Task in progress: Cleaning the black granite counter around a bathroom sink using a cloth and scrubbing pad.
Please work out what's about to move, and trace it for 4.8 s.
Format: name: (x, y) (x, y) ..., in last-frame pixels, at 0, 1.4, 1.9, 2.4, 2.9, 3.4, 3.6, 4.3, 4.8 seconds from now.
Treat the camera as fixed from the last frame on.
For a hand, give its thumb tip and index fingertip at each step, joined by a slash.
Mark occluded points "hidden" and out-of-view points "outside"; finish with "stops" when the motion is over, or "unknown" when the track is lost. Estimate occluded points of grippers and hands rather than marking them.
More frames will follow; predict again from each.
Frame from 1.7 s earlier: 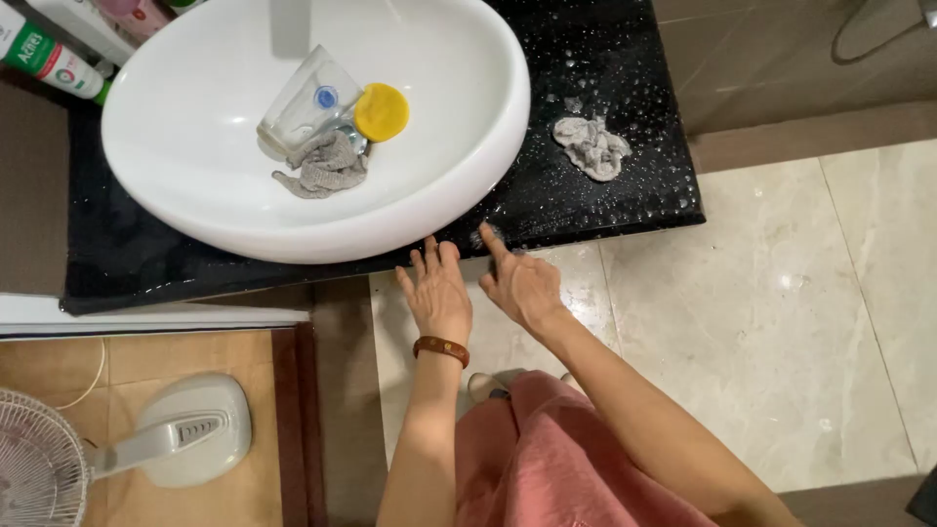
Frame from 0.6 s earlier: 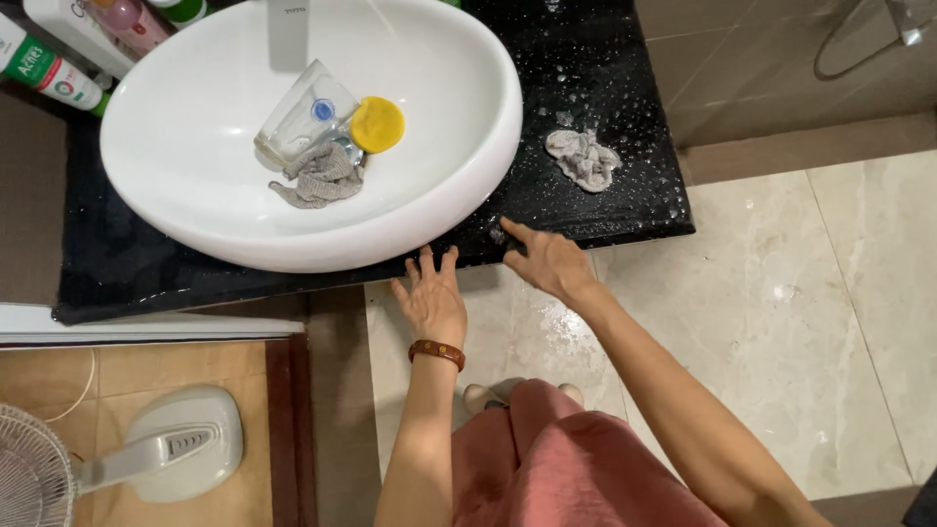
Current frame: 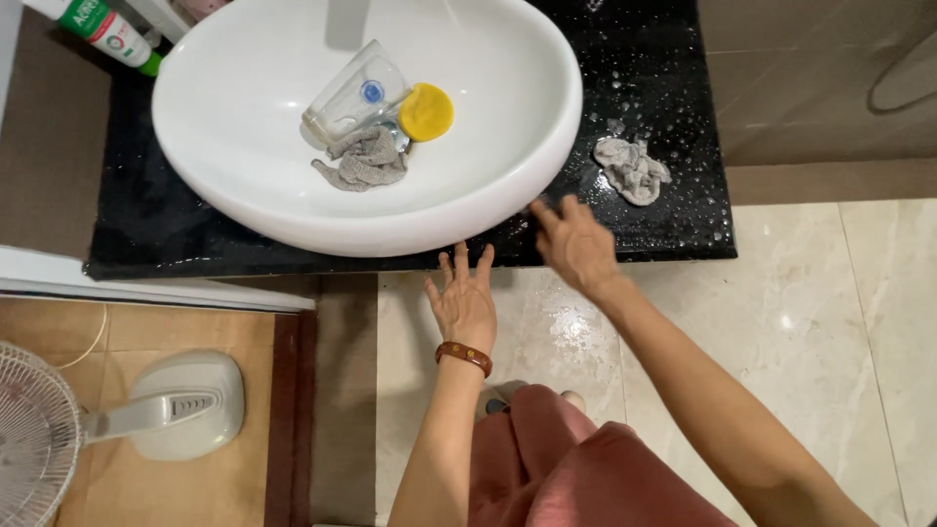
dark grey mesh scrubbing pad: hidden hidden hidden hidden (553, 234) (644, 222) (600, 203) (610, 208) (631, 181)
small whitish cloth: (632, 170) (632, 170) (632, 170) (632, 170) (632, 170) (632, 170) (632, 170) (646, 113) (682, 131)
left hand: (470, 286)/(486, 246) (422, 316)/(421, 285) (412, 315)/(404, 285) (476, 293)/(484, 254) (497, 268)/(503, 242) (616, 236)/(603, 224) (630, 220)/(586, 205) (604, 229)/(595, 195) (621, 201)/(628, 168)
right hand: (541, 236)/(534, 198) (464, 275)/(477, 233) (440, 291)/(437, 243) (514, 266)/(513, 222) (560, 256)/(559, 215) (638, 243)/(653, 203) (650, 237)/(638, 191) (670, 137)/(651, 105) (715, 142)/(698, 119)

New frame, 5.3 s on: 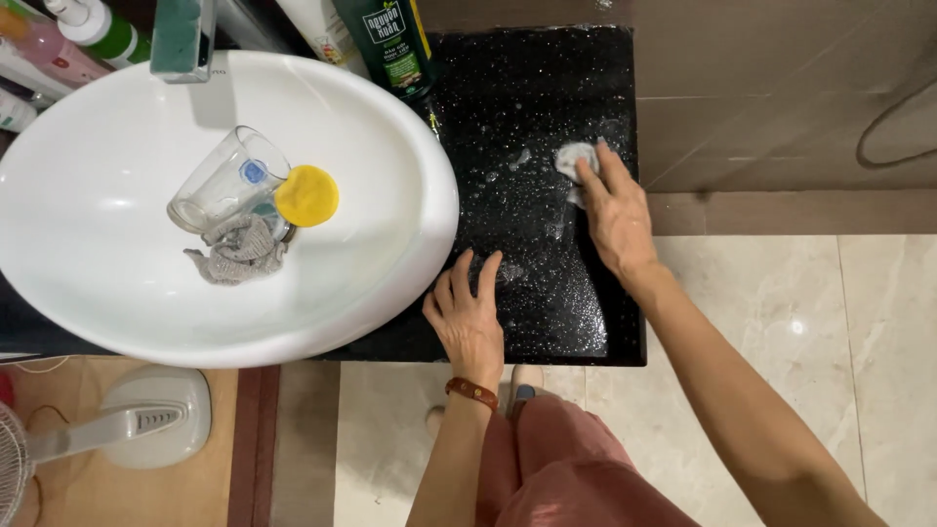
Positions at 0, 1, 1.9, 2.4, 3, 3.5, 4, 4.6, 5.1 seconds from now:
dark grey mesh scrubbing pad: (498, 272) (495, 251) (397, 354) (328, 399) (299, 411) (254, 420) (295, 413) (361, 409) (463, 353)
small whitish cloth: (580, 164) (509, 157) (472, 237) (428, 308) (406, 322) (323, 344) (468, 338) (473, 341) (665, 323)
left hand: (477, 301)/(494, 254) (494, 289)/(510, 245) (397, 370)/(383, 351) (340, 413)/(315, 390) (310, 421)/(288, 401) (266, 430)/(243, 410) (305, 423)/(286, 402) (370, 421)/(353, 397) (461, 368)/(454, 339)
right hand: (589, 195)/(577, 162) (523, 184)/(518, 152) (485, 275)/(454, 244) (424, 336)/(407, 301) (414, 351)/(392, 320) (346, 365)/(321, 335) (457, 371)/(448, 339) (467, 377)/(464, 338) (646, 328)/(658, 306)

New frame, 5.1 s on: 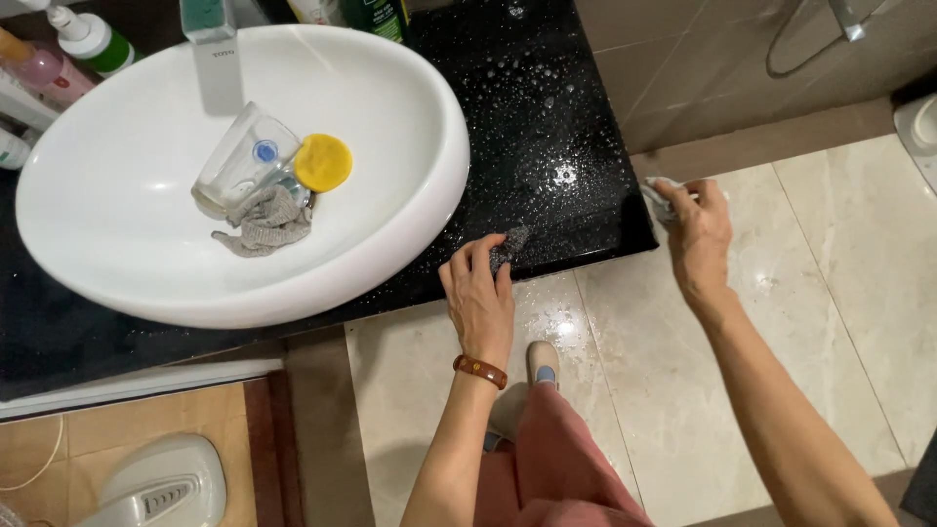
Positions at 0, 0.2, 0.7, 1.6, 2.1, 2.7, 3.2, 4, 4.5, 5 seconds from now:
dark grey mesh scrubbing pad: (507, 246) (529, 218) (537, 173) (530, 166) (519, 150) (501, 125) stops
small whitish cloth: (666, 199) (579, 194) (556, 116) (552, 54) (503, 54) (523, 19) stops
dark green pump bottle: (378, 16) (378, 16) (378, 16) (378, 16) (378, 16) outside (434, 3) outside outside outside
left hand: (506, 267)/(496, 237) (523, 238)/(519, 210) (529, 180)/(528, 159) (529, 172)/(536, 136) (542, 109)/(538, 78) outside outside outside outside outside
right hand: (652, 207)/(657, 184) (570, 238)/(580, 191) (570, 154)/(542, 129) (557, 91)/(546, 70) (512, 90)/(502, 69) outside outside outside outside outside

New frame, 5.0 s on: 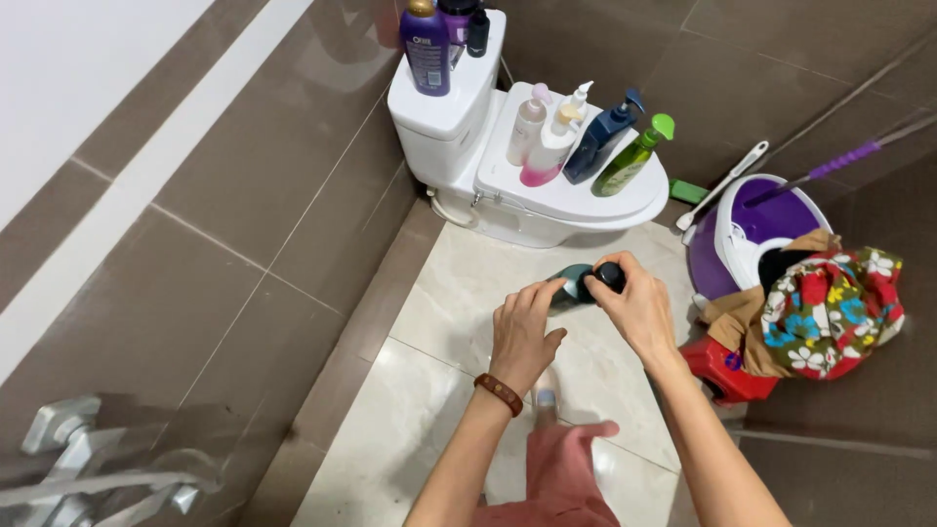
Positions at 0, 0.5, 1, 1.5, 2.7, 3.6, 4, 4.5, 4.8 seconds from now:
dark green pump bottle: (580, 284) (565, 212) (562, 197) (547, 219) stops
left hand: (562, 336)/(561, 280) (551, 267)/(552, 234) (547, 252)/(549, 223) (507, 250)/(501, 216) outside unknown
right hand: (590, 281)/(600, 273) (567, 211)/(579, 202) (569, 202)/(588, 176) (524, 221)/(523, 184) outside unknown

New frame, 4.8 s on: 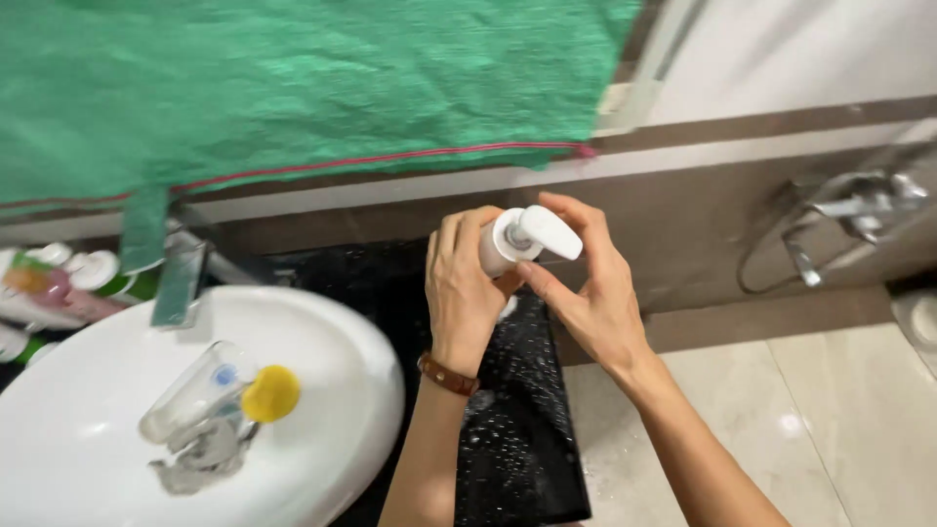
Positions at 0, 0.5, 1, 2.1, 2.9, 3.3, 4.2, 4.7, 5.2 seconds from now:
tall white pump bottle: (511, 242) (854, 405) outside outside outside outside hidden hidden hidden
left hand: (522, 266)/(498, 215) outside outside outside outside outside outside outside outside
right hand: (518, 267)/(548, 196) outside outside outside outside outside outside outside outside

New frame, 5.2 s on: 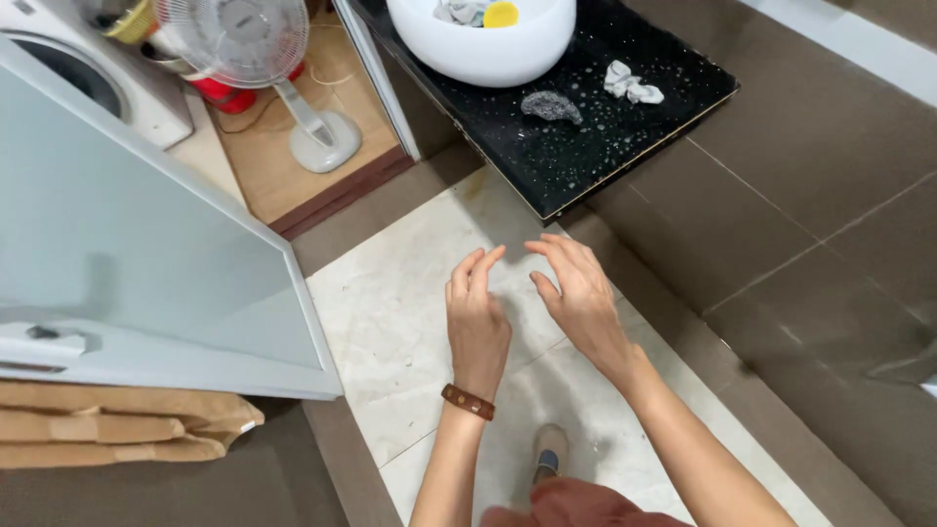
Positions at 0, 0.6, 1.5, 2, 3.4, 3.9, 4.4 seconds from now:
dark grey mesh scrubbing pad: (550, 107) (550, 107) (535, 105) (534, 107) (529, 106) (530, 106) (535, 100)
small whitish cloth: (631, 85) (631, 85) (567, 85) (553, 105) (586, 129) (612, 125) (647, 104)
left hand: (483, 303)/(497, 249) (517, 135)/(516, 110) (536, 102)/(522, 90) (535, 107)/(521, 93) (528, 105)/(513, 89) (527, 104)/(513, 90) (531, 103)/(518, 82)
right hand: (530, 279)/(529, 246) (607, 134)/(607, 109) (580, 91)/(568, 80) (579, 108)/(557, 96) (591, 139)/(577, 118) (615, 139)/(603, 114) (647, 119)/(640, 91)

